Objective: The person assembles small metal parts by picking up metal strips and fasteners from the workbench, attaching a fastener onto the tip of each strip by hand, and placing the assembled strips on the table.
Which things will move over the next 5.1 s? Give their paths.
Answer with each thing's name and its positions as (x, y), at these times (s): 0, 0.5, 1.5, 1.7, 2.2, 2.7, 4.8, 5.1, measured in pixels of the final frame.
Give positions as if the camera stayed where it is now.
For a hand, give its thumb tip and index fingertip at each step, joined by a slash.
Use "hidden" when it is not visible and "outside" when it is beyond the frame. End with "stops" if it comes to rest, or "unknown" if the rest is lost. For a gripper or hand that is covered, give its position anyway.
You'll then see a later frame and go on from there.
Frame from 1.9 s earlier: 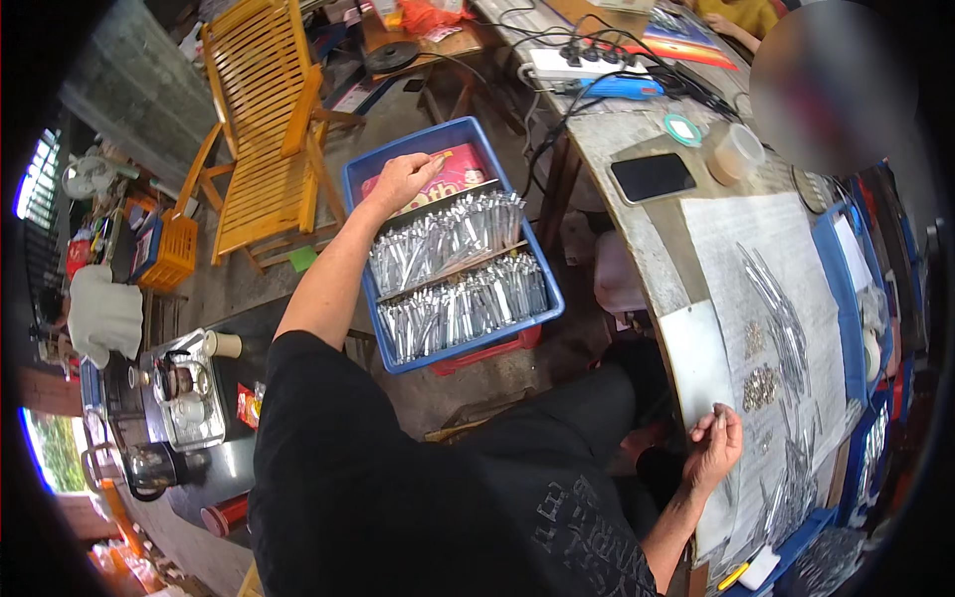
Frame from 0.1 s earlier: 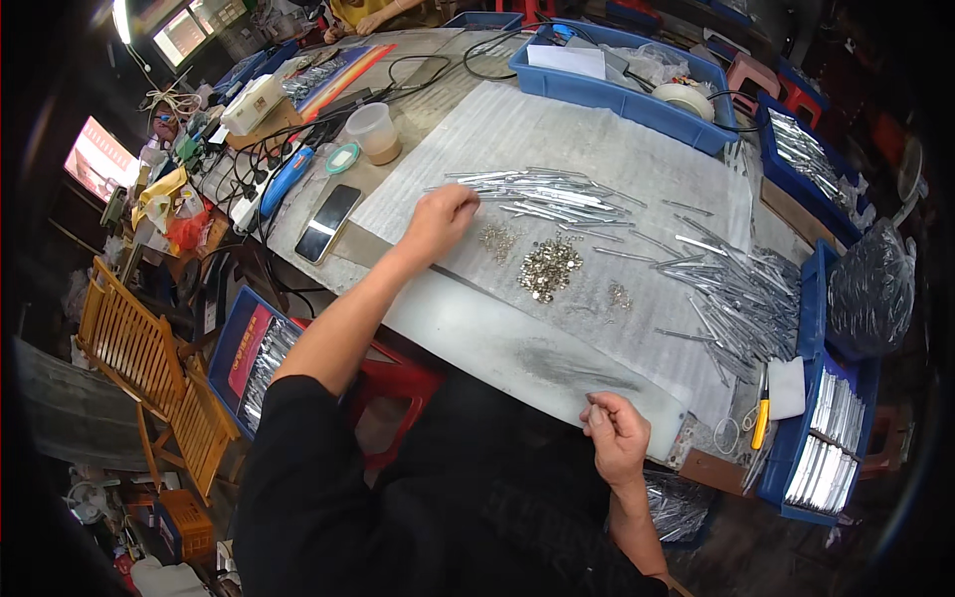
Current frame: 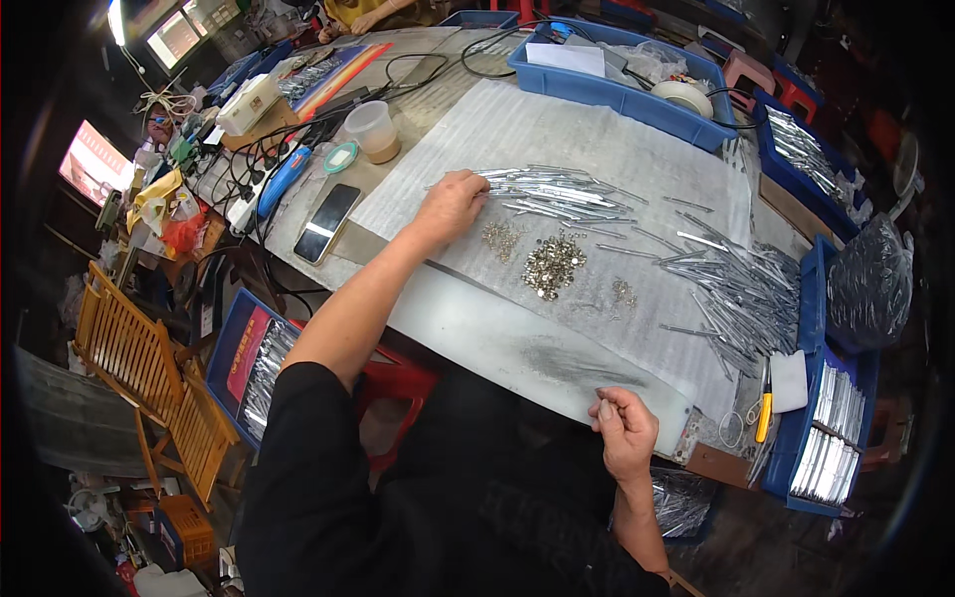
thin silver metal strip: hidden (460, 183) (560, 381) (564, 376) (551, 345) (546, 347) (552, 347) (556, 341)
left hand: (483, 197)/(484, 189) (487, 197)/(484, 190) (553, 390)/(562, 373) (555, 381)/(561, 370) (541, 352)/(544, 345) (536, 353)/(537, 347) (541, 353)/(544, 346) (547, 345)/(548, 340)
right hand: (603, 403)/(599, 393) (607, 400)/(603, 390) (589, 369)/(592, 362) (578, 372)/(577, 364) (637, 330)/(641, 326) (626, 324)/(627, 326) (640, 323)/(641, 327) (641, 322)/(645, 320)

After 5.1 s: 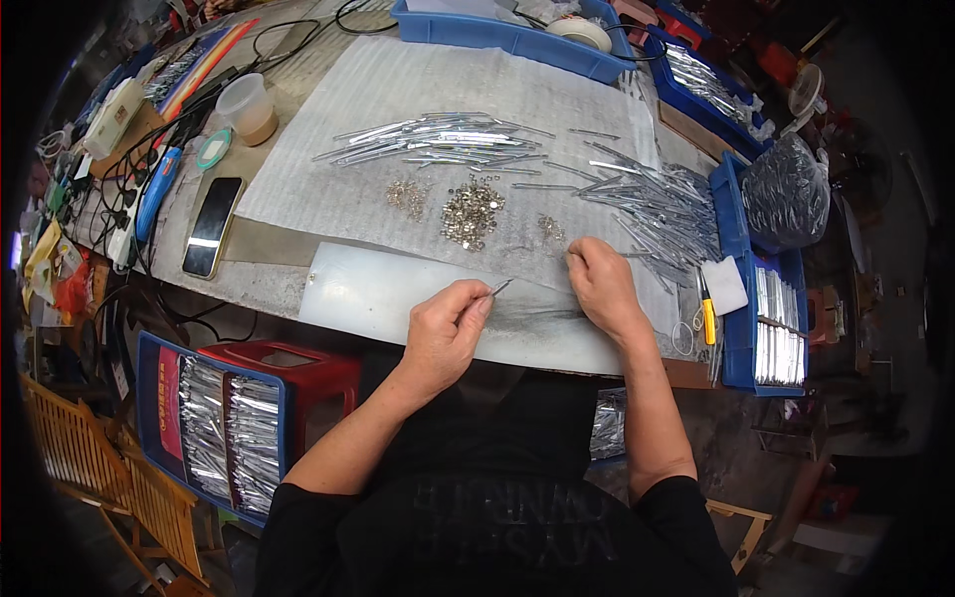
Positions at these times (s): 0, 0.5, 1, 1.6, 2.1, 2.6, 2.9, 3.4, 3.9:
thin silver metal strip: (495, 293) (524, 289) (531, 292) (530, 299) (523, 290) (482, 275) (486, 279) stops
left hand: (488, 299)/(487, 293) (518, 300)/(518, 290) (526, 304)/(526, 296) (524, 310)/(524, 303) (517, 304)/(518, 298) (479, 287)/(479, 280) stops
right hand: (573, 254)/(576, 252) (546, 298)/(543, 302) (544, 299)/(539, 301) (541, 293)/(538, 298) (537, 290)/(530, 297) (539, 236)/(540, 231) (506, 229)/(506, 222) (511, 227)/(511, 225) (521, 227)/(521, 224)

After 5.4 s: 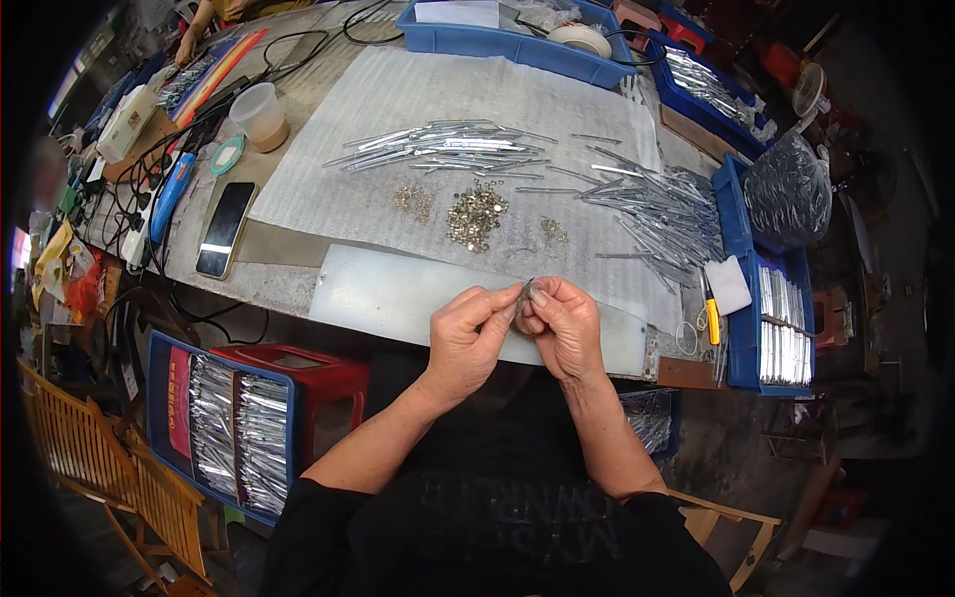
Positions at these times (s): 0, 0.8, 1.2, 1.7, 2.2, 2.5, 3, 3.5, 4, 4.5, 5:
thin silver metal strip: (524, 291) (528, 291) (527, 288) (529, 289) (535, 291) (535, 290) (536, 292) (538, 295) (538, 296) (543, 298) (547, 304)
left hand: (513, 304)/(521, 284) (515, 306)/(523, 288) (519, 305)/(525, 285) (518, 308)/(526, 290) (521, 309)/(529, 290) (522, 310)/(531, 290) (523, 314)/(533, 293) (525, 314)/(533, 294) (526, 312)/(533, 291) (532, 313)/(540, 294) (536, 322)/(545, 305)
right hand: (538, 291)/(530, 287) (539, 289)/(524, 291) (533, 292)/(530, 287) (530, 296)/(529, 291) (537, 291)/(527, 300) (543, 287)/(532, 299) (548, 283)/(537, 293) (552, 283)/(546, 284) (546, 292)/(545, 292) (545, 297)/(546, 299) (553, 305)/(551, 307)

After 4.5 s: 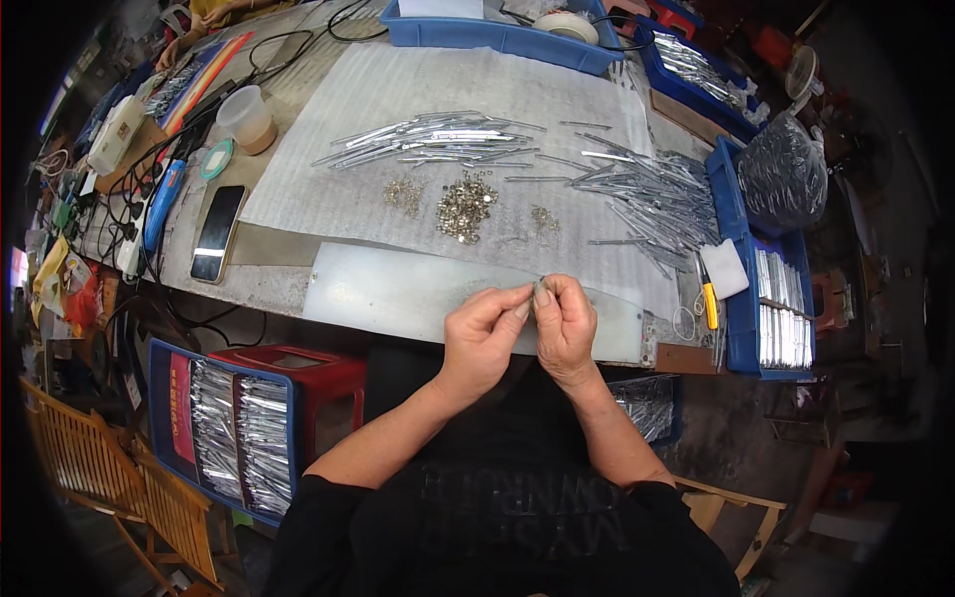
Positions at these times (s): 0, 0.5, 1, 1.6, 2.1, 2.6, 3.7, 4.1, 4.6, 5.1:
thin silver metal strip: (534, 288) (539, 294) (546, 302) (540, 298) (551, 302) (545, 300) (574, 301) (546, 303) stops
left hand: (523, 304)/(531, 284) (528, 312)/(537, 296) (531, 317)/(540, 299) (528, 317)/(536, 301) (536, 319)/(542, 302) (529, 315)/(538, 301) (533, 324)/(554, 305) (511, 343)/(524, 326) (427, 231)/(440, 211) (349, 179)/(351, 169)
right hand: (536, 287)/(538, 289) (545, 294)/(543, 297) (547, 299)/(547, 300) (544, 300)/(546, 301) (548, 302)/(548, 305) (547, 301)/(546, 304) (615, 315)/(609, 309) stops

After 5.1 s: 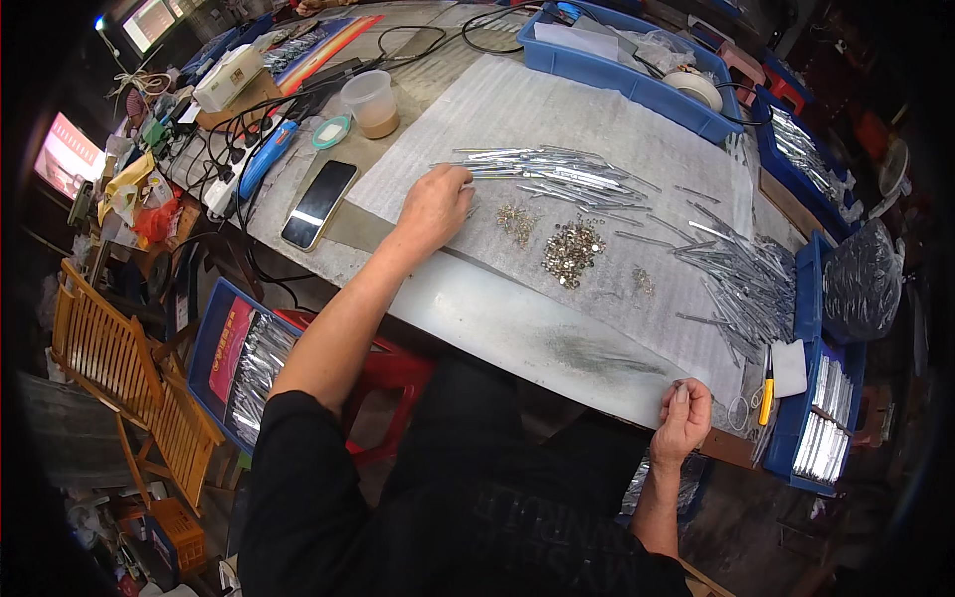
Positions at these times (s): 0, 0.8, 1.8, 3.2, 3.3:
thin silver metal strip: (475, 176) (491, 234) (565, 313) (558, 293) (558, 293)
flat shiny metal strip: hidden (427, 252) (448, 221) stops
left hand: (466, 189)/(469, 179) (505, 249)/(501, 243) (540, 325)/(544, 314) (553, 305)/(555, 294) (551, 304)/(553, 294)
right hand: (683, 387)/(678, 381) (678, 385)/(674, 381) (645, 345)/(636, 332) (660, 316)/(661, 312) (656, 315)/(658, 311)

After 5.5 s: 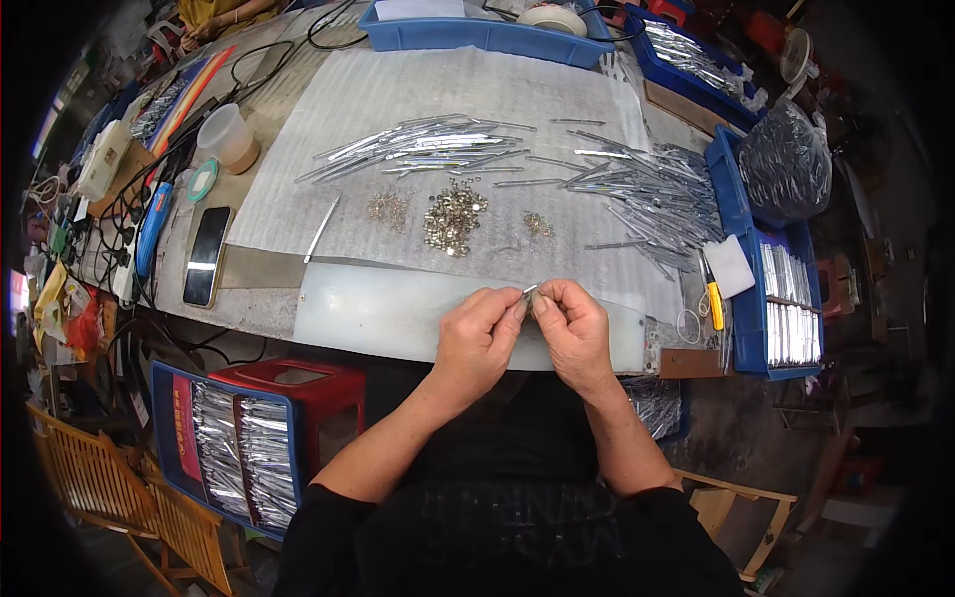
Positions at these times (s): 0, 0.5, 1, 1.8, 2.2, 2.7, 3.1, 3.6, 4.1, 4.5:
thin silver metal strip: (527, 293) (527, 297) (521, 299) (490, 288) (482, 287) (479, 288) (474, 281) (504, 289) (524, 298) (523, 297)
left hand: (519, 304)/(519, 295) (520, 309)/(522, 301) (516, 310)/(517, 303) (487, 303)/(487, 293) (476, 300)/(475, 292) (475, 301)/(475, 293) (472, 299)/(471, 285) (492, 308)/(500, 289) (510, 315)/(518, 296) (509, 316)/(517, 297)
right hand: (538, 299)/(534, 298) (533, 298)/(530, 302) (531, 295)/(527, 305) (543, 266)/(544, 267) (501, 221)/(500, 216) (496, 221)/(497, 222) (502, 220)/(502, 220) (529, 287)/(524, 284) (536, 299)/(530, 296) (533, 301)/(527, 300)

